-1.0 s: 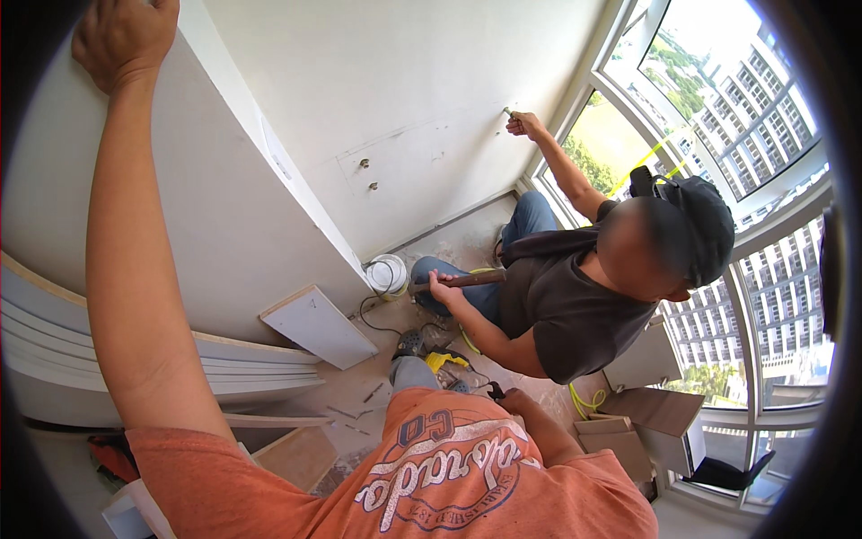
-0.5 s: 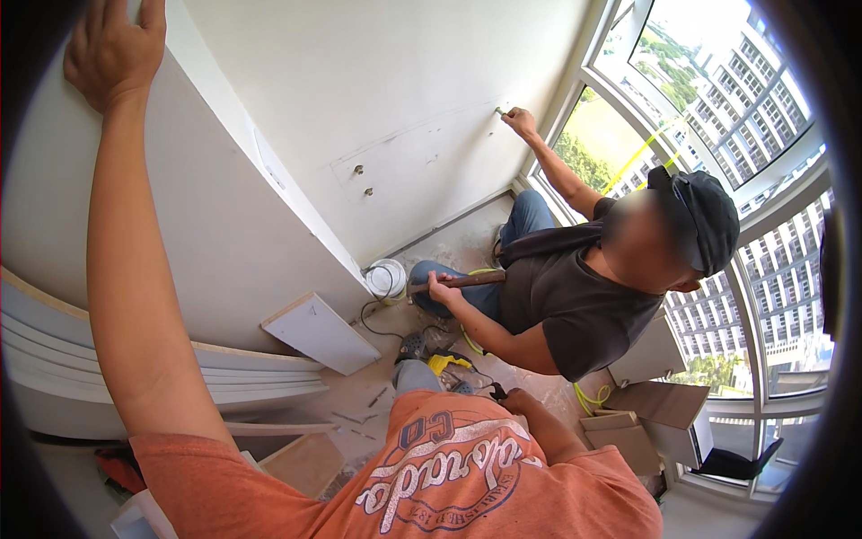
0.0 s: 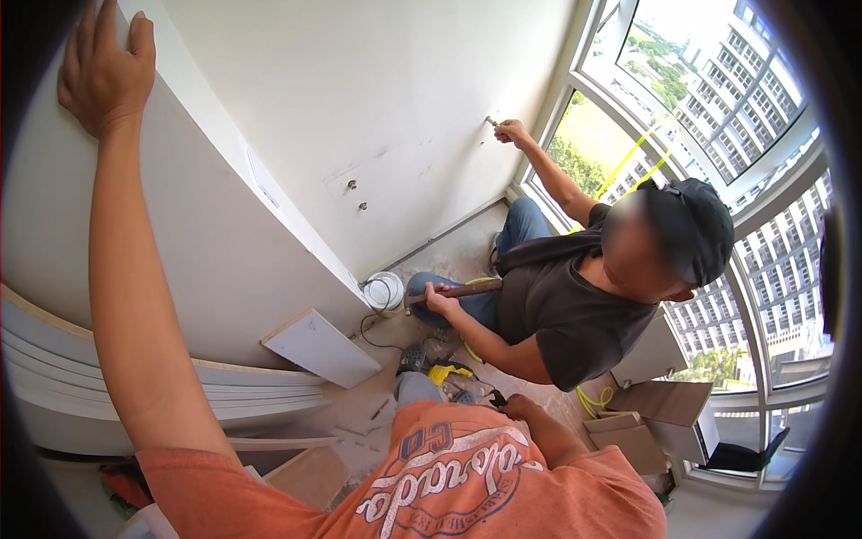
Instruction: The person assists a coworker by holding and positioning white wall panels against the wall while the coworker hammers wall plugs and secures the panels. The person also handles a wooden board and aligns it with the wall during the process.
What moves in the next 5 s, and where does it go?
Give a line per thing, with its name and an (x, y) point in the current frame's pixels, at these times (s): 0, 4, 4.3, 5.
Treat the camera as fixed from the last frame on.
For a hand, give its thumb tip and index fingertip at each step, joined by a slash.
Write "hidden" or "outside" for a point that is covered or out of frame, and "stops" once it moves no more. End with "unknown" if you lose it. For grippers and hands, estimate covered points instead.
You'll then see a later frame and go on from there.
black adjustable wrench: (498, 400) (490, 407) (478, 433) (413, 472)
right hand: (498, 410)/(511, 414) (497, 415)/(501, 414) (464, 428)/(468, 428) (431, 469)/(425, 461)

